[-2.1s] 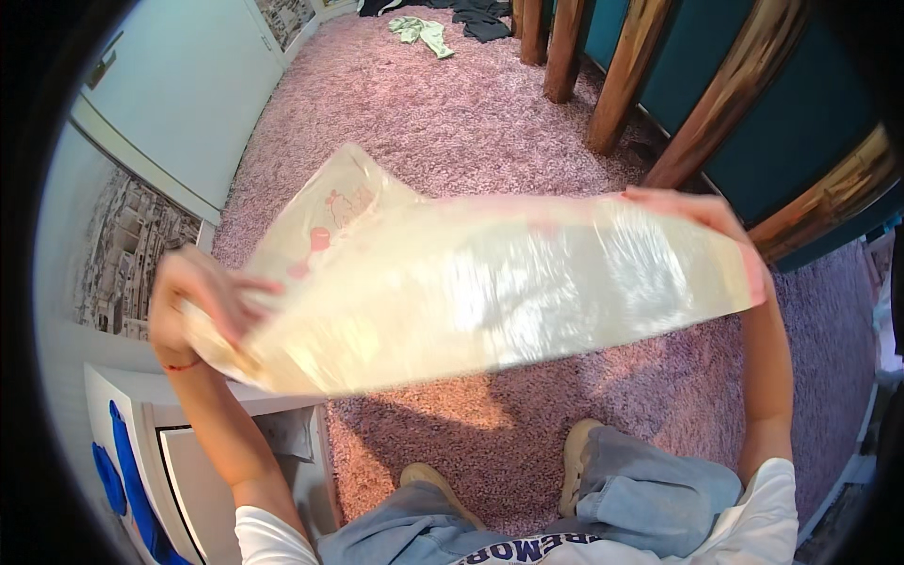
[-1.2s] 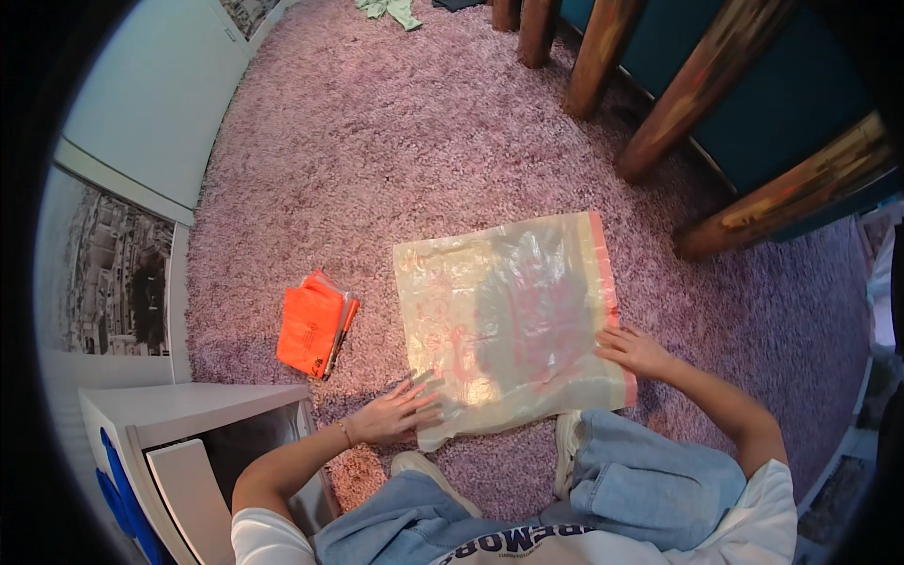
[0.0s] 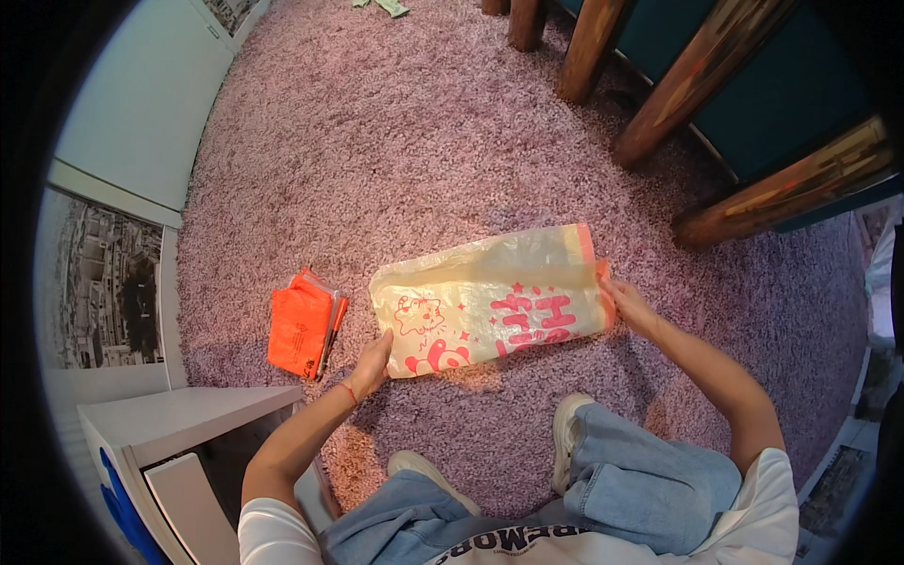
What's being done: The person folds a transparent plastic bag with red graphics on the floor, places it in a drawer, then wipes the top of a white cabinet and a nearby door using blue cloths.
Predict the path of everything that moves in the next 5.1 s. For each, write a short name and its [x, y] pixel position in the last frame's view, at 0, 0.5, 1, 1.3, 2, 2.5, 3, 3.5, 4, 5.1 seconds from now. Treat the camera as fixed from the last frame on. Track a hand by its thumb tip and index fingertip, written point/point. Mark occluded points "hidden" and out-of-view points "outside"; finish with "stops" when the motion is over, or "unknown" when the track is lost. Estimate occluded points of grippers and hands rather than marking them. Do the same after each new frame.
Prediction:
pale yellow plastic bag with red graphics: [492, 301] [494, 297] [496, 292] [491, 299] [498, 296] [502, 290] [508, 291] [509, 285] [504, 292] [513, 289]
left hand: [389, 330]/[406, 333] [384, 331]/[395, 335] [382, 316]/[398, 332] [388, 352]/[391, 359] [399, 353]/[398, 354] [403, 348]/[405, 352] [410, 342]/[405, 330] [504, 290]/[495, 255] [497, 302]/[481, 266] [495, 331]/[519, 311]
right hand: [600, 280]/[591, 292] [604, 276]/[607, 274] [601, 261]/[605, 269] [606, 306]/[606, 310] [611, 299]/[619, 303] [615, 293]/[623, 296] [620, 293]/[629, 294] [510, 283]/[509, 248] [579, 237]/[587, 215] [609, 272]/[616, 269]

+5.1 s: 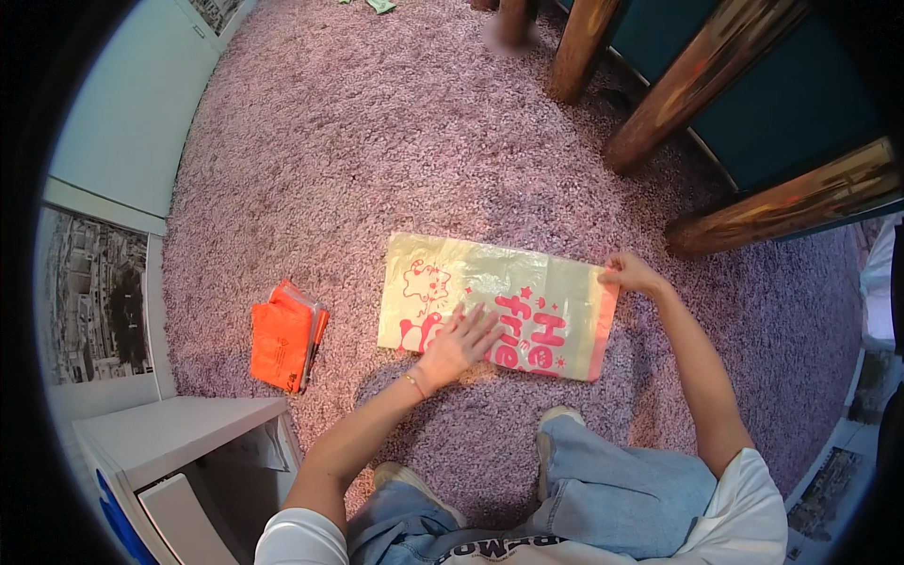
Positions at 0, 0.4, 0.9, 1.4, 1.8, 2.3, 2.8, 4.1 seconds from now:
pale yellow plastic bag with red graphics: [497, 299] [466, 343] [452, 342] [442, 326] [452, 323] [451, 320] [460, 321] [461, 354]
left hand: [479, 344]/[503, 324] [430, 362]/[460, 352] [385, 324]/[409, 306] [346, 304]/[347, 270] [432, 402]/[461, 389] [461, 406]/[480, 385] [473, 406]/[503, 398] [446, 410]/[463, 386]
right hand: [597, 281]/[605, 278] [575, 396]/[567, 397] [546, 422]/[543, 423] [528, 419]/[521, 416] [548, 404]/[539, 404] [553, 405]/[541, 409] [568, 382]/[563, 391] [538, 392]/[499, 374]

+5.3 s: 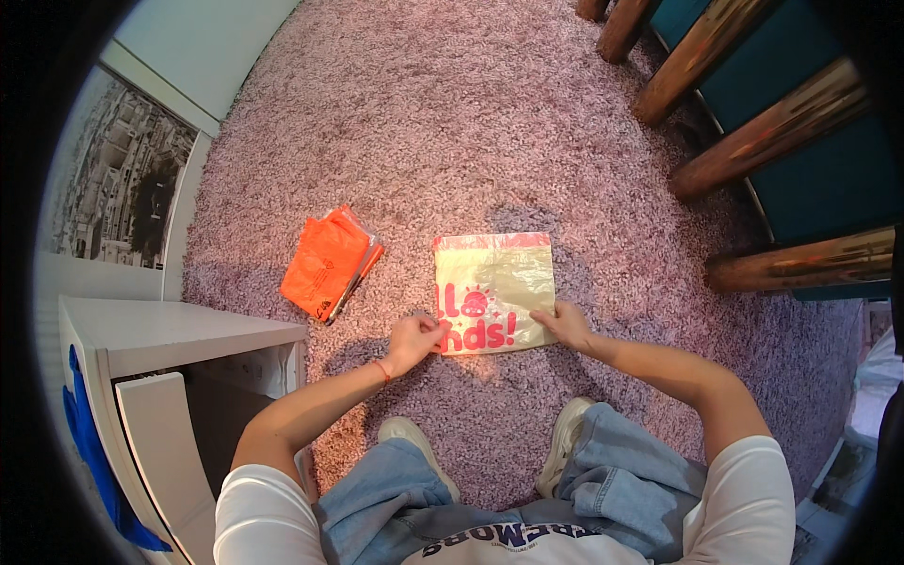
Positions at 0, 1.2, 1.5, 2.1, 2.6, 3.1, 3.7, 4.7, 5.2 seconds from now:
pale yellow plastic bag with red graphics: [493, 294] [496, 290] [502, 290] [507, 310] [501, 304] [500, 293] [499, 293] [505, 290] [498, 311]
left hand: [446, 329]/[440, 331] [497, 339]/[501, 300] [475, 342]/[483, 291] [468, 347]/[492, 326] [474, 363]/[488, 321] [459, 307]/[459, 311] [452, 298]/[440, 295] [511, 325]/[516, 286] [458, 298]/[447, 283]
right hand: [530, 315]/[541, 317] [534, 294]/[546, 302] [540, 286]/[541, 285] [548, 302]/[543, 307] [553, 324]/[530, 303] [542, 292]/[539, 292] [537, 290]/[548, 294] [554, 275]/[561, 246] [534, 299]/[537, 271]

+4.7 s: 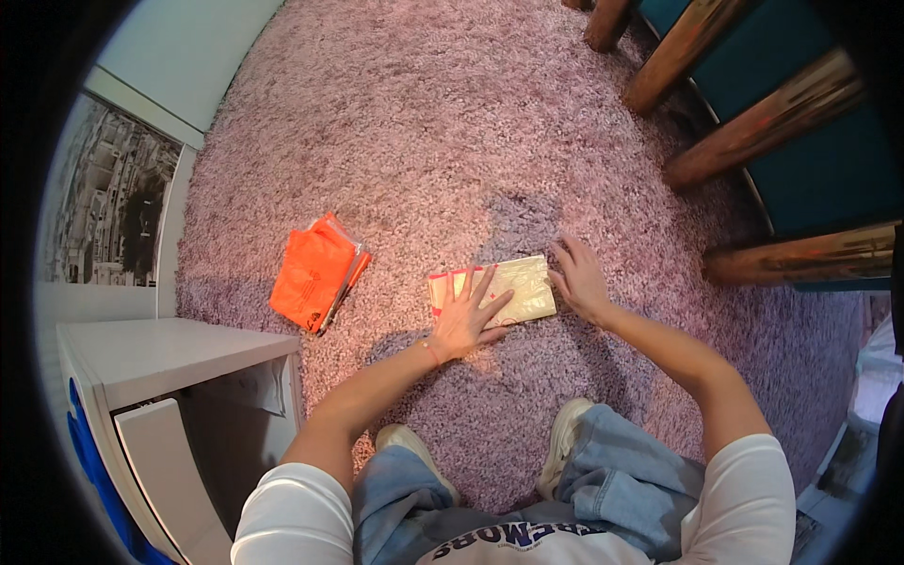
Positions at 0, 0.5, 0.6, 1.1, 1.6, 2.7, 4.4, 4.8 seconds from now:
pale yellow plastic bag with red graphics: [497, 292] [491, 314] [490, 319] [456, 329] [464, 340] [432, 376] [431, 354] [369, 299]
left hand: [504, 328]/[507, 288] [450, 301]/[437, 287] [450, 310]/[439, 295] [418, 321]/[411, 318] [422, 340]/[425, 328] [392, 361]/[391, 355] [383, 381]/[396, 354] [321, 331]/[324, 323]
right hand: [547, 275]/[553, 245] [527, 300]/[530, 271] [526, 305]/[529, 279] [497, 312]/[507, 294] [502, 330]/[519, 349] [461, 354]/[468, 336] [473, 368]/[447, 355] [421, 275]/[421, 263]

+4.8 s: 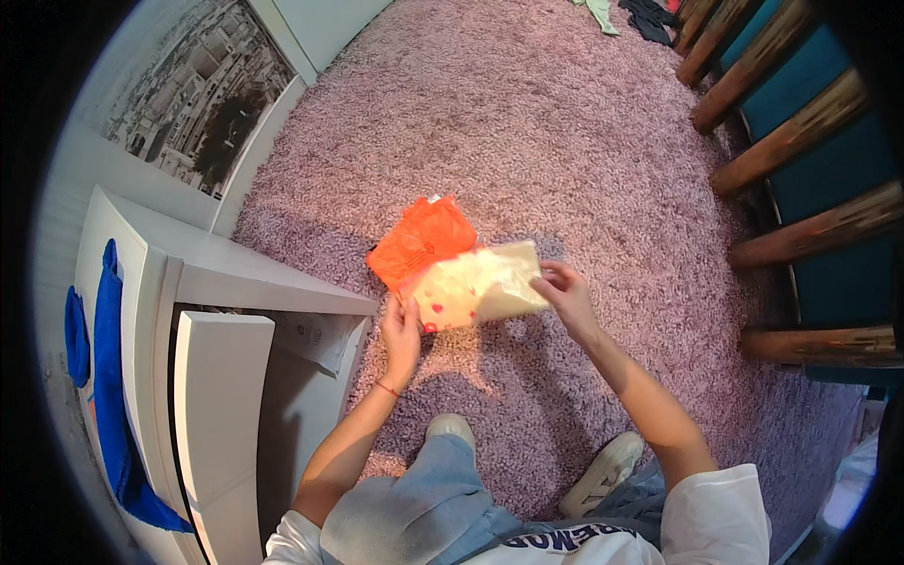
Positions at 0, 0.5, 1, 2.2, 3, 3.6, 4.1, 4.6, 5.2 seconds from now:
pale yellow plastic bag with red graphics: [475, 287] [422, 238] [430, 234] [423, 242] [444, 340] [392, 464] [331, 413] hidden outside
stack of folded orange bags: [420, 240] [420, 240] [420, 240] [420, 257] [450, 361] [423, 465] [419, 409] hidden outside
white drawer: [222, 438] [222, 438] [222, 438] [222, 438] [222, 438] [222, 438] [264, 553] outside outside
left hand: [412, 303]/[416, 296] [396, 271]/[363, 254] [434, 265]/[417, 234] [401, 258]/[404, 254] [390, 371]/[392, 352] [253, 550]/[264, 503] [295, 564]/[297, 531] outside outside
right hand: [534, 280]/[534, 270] [451, 226]/[451, 196] [434, 259]/[423, 231] [438, 249]/[440, 206] [499, 218]/[445, 276] [433, 367]/[405, 342] [543, 224]/[485, 163] unknown

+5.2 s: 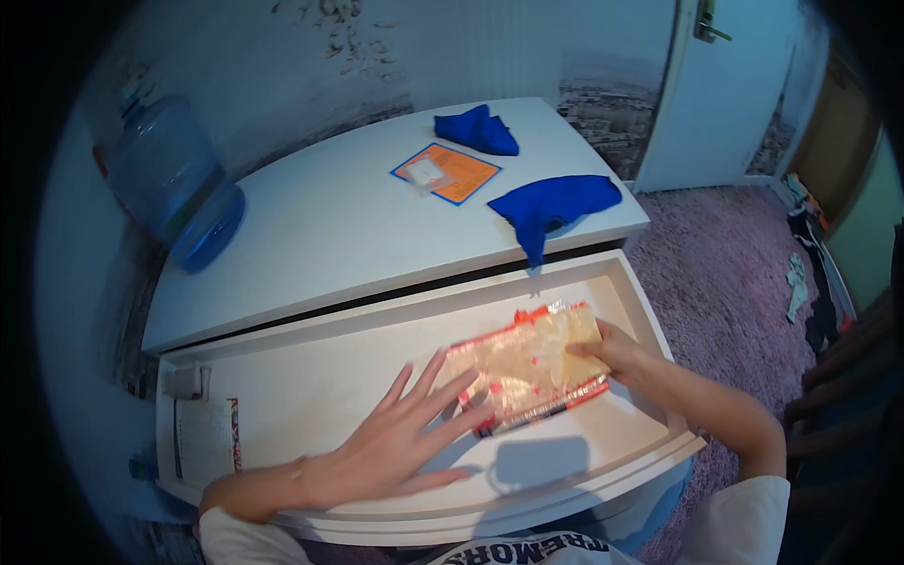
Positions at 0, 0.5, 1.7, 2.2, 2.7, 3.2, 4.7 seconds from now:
pale yellow plastic bag with red graphics: [525, 367] [568, 323] stops
stack of folded orange bags: [528, 384] [563, 315] [563, 330] stops
blue cloth: [548, 205] [548, 205] [581, 196] [527, 192] [499, 256] [428, 380] [372, 431]
orange card with blue border and small white packet: [445, 172] [445, 172] [460, 176] [446, 256] [462, 366] [455, 341] [459, 355]
left hand: [464, 480]/[493, 407] [538, 383]/[556, 328] [486, 217]/[471, 184] [438, 320]/[452, 282] [463, 443]/[472, 388] [447, 470]/[436, 421] [350, 448]/[362, 412]
right hand: [566, 348]/[565, 327] [586, 376]/[576, 330] [579, 219]/[585, 196] [546, 200]/[546, 190] [529, 228]/[522, 214] [432, 404]/[415, 370] [430, 416]/[415, 379]

